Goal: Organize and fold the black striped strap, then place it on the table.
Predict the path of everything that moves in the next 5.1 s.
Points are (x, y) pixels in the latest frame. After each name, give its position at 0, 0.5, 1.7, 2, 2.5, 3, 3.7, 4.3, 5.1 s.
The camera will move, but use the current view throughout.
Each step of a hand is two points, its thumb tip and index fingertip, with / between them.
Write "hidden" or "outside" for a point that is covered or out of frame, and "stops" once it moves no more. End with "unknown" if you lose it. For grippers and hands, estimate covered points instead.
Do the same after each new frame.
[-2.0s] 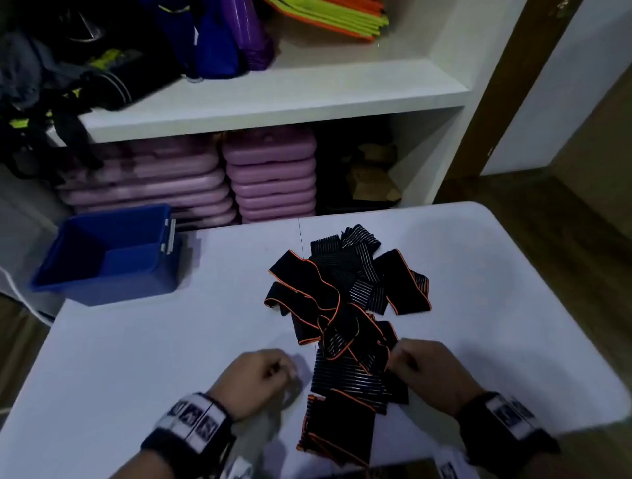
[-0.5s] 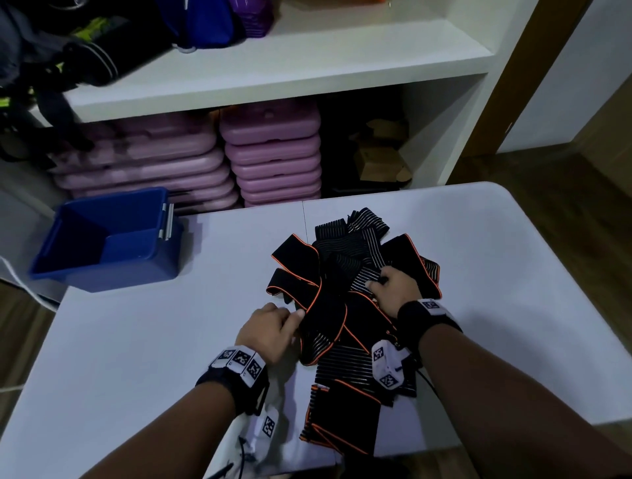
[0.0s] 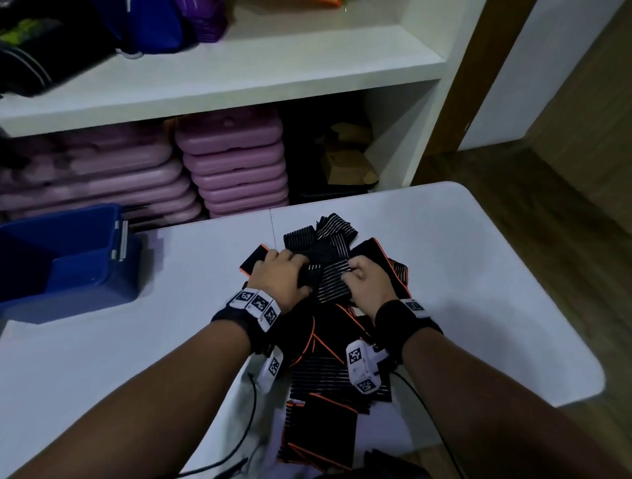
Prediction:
black striped strap: (328, 278) (333, 271) (326, 266) (340, 216) (329, 176) (308, 183) (315, 179) (284, 174) (262, 169)
left hand: (312, 287)/(306, 259) (324, 267)/(310, 268) (294, 261)/(286, 261) (302, 194)/(294, 200) (302, 105)/(307, 110) (271, 89)/(281, 84) (256, 117)/(259, 119) (246, 70)/(254, 76) (217, 117)/(207, 137)
right hand: (343, 275)/(343, 271) (337, 253)/(333, 258) (356, 241)/(364, 246) (383, 159)/(383, 163) (379, 74)/(356, 66) (312, 178)/(293, 160) (321, 112)/(308, 107) (304, 237)/(302, 236) (379, 119)/(355, 66)

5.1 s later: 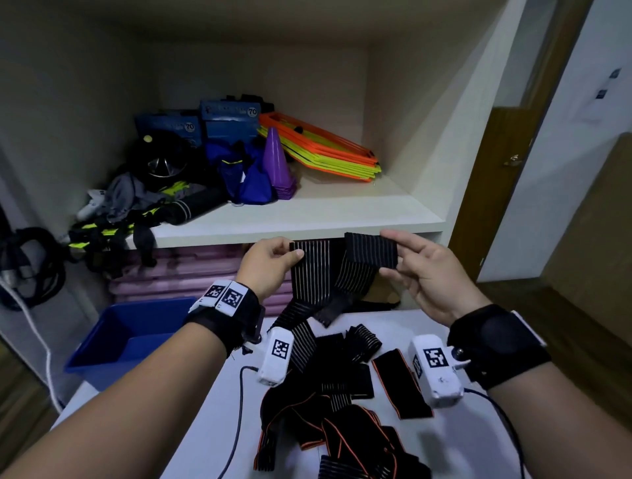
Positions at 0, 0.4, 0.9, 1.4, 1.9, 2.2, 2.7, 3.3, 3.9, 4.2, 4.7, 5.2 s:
black striped strap: (321, 281) (361, 255) (334, 278) (330, 289) (319, 288) (315, 261) (307, 266) (311, 270) (305, 265) (292, 271) (242, 280) (220, 349)
left hand: (302, 251)/(295, 261) (298, 226)/(312, 217) (309, 190)/(347, 206) (298, 186)/(330, 210) (312, 211)/(320, 206) (320, 283)/(318, 272) (311, 335)/(311, 330) (311, 354)/(305, 346) (283, 277)/(285, 272) (286, 198)/(287, 186) (220, 240)/(210, 238) (213, 371)/(223, 357)
right hand: (395, 260)/(382, 235) (379, 225)/(381, 234) (354, 214)/(357, 235) (343, 213)/(347, 224) (335, 210)/(336, 207) (335, 173)/(334, 182) (329, 181)/(327, 189) (328, 174)/(324, 180) (322, 190)/(319, 195) (302, 208)/(300, 213) (264, 289)/(243, 326) (231, 312)/(220, 323)

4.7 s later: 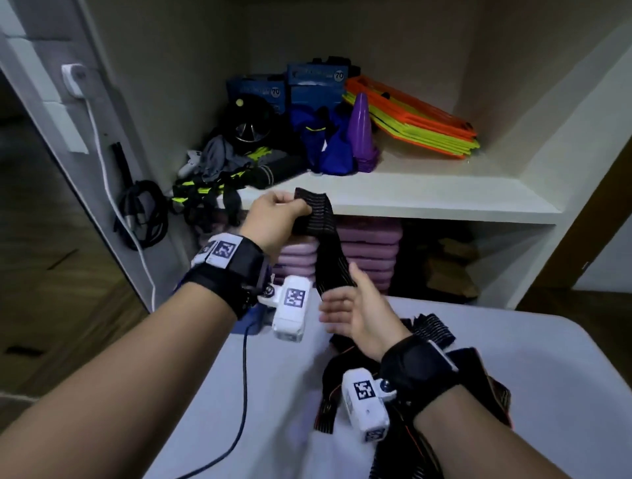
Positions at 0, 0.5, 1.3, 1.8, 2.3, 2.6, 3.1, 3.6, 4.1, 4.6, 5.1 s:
black striped strap: (328, 252) (295, 314) (294, 373) (296, 376) (300, 373) (312, 377) (317, 380) (315, 382) (309, 387) (307, 375) (309, 373)
pile of black orange-edged straps: (405, 435) (405, 435) (405, 435) (405, 435) (390, 394) (405, 399) (436, 416) (435, 400) stops
left hand: (310, 208)/(301, 206) (289, 334)/(298, 323) (287, 444)/(283, 433) (288, 337)/(285, 330) (292, 418)/(290, 379) (303, 423)/(303, 380) (309, 428)/(310, 381) (292, 450)/(291, 441) outside/(297, 464) (292, 459)/(288, 464) (296, 433)/(290, 425)
right hand: (348, 264)/(322, 298) (306, 281)/(296, 289) (302, 326)/(304, 328) (308, 329)/(310, 333) (345, 398)/(348, 374) (364, 404)/(364, 371) outside/(378, 450) (329, 453)/(330, 448) outside/(319, 471) (327, 452)/(336, 460) (326, 433)/(330, 425)

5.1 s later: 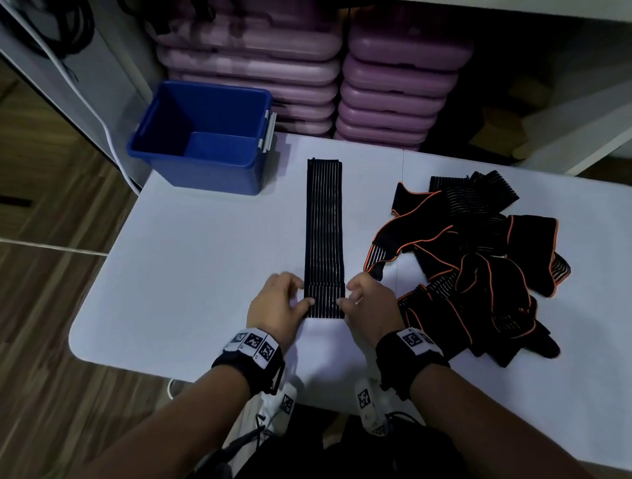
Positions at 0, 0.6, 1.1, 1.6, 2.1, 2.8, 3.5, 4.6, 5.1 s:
black striped strap: (324, 240) (324, 249) (321, 246) (321, 247) (325, 261) (325, 266) (320, 271) (317, 276) (292, 270)
left hand: (310, 298)/(303, 291) (319, 322)/(319, 299) (304, 297)/(302, 281) (304, 315)/(313, 273) (304, 300)/(311, 301) (310, 307)/(312, 281) (306, 316)/(315, 274) (307, 275)/(300, 272) (280, 268)/(271, 260)
right hand: (342, 299)/(347, 292) (346, 322)/(334, 306) (345, 295)/(344, 283) (347, 316)/(332, 279) (347, 303)/(352, 311) (348, 305)/(338, 289) (349, 318)/(336, 276) (326, 286)/(327, 291) (303, 275)/(306, 269)

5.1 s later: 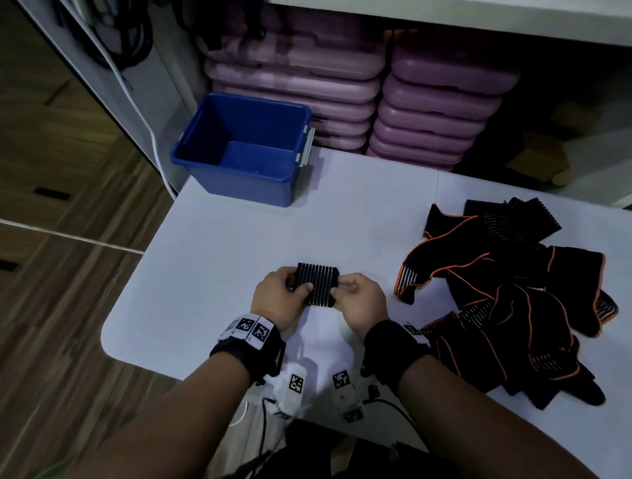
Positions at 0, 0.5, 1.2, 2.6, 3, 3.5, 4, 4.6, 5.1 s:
black striped strap: (317, 283) (216, 235) (207, 232) (207, 232) (207, 232) (207, 232) (207, 232) (207, 232) hidden
black striped strap: (509, 223) (509, 223) (509, 223) (515, 227) (514, 225) (563, 249) (573, 225) (539, 232) (552, 268)
left hand: (307, 283)/(298, 273) (201, 248)/(197, 236) (423, 256)/(424, 248) (520, 248)/(481, 241) (519, 242)/(515, 214) (555, 222)/(554, 211) (581, 185)/(612, 167) (589, 171)/(592, 179) (596, 152)/outside
right hand: (330, 291)/(333, 285) (218, 245)/(226, 237) (473, 264)/(473, 266) (552, 262)/(552, 266) (607, 275)/(621, 285) outside outside outside outside

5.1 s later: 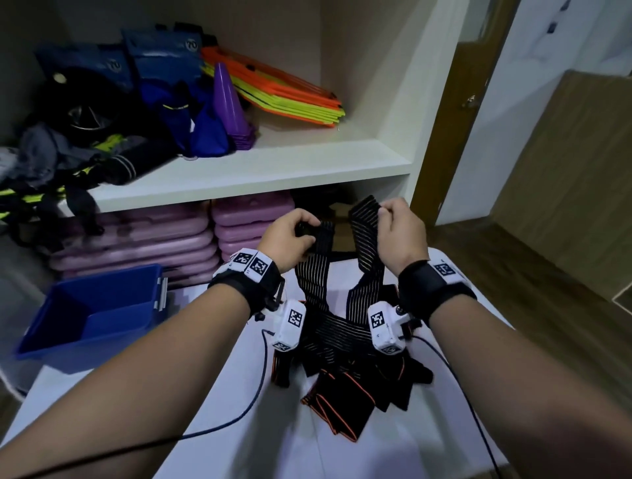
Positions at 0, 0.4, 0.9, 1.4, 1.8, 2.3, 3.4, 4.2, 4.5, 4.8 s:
black striped strap: (338, 306) (347, 291) (330, 236) (276, 242) (274, 204) (268, 210) (261, 206) (248, 223) (252, 228) (277, 251)
left hand: (309, 242)/(319, 228) (305, 213)/(306, 186) (285, 190)/(287, 147) (230, 132)/(243, 126) (233, 104)/(239, 82) (265, 147)/(262, 127) (209, 110)/(234, 109) (193, 109)/(230, 114) (226, 139)/(229, 144) (231, 186)/(221, 192)
right hand: (387, 206)/(380, 209) (385, 189)/(377, 185) (360, 171)/(362, 176) (316, 143)/(316, 137) (285, 122)/(295, 103) (273, 94)/(277, 104) (271, 111)/(271, 136) (243, 123)/(252, 146) (237, 123)/(252, 148) (228, 172)/(248, 181)

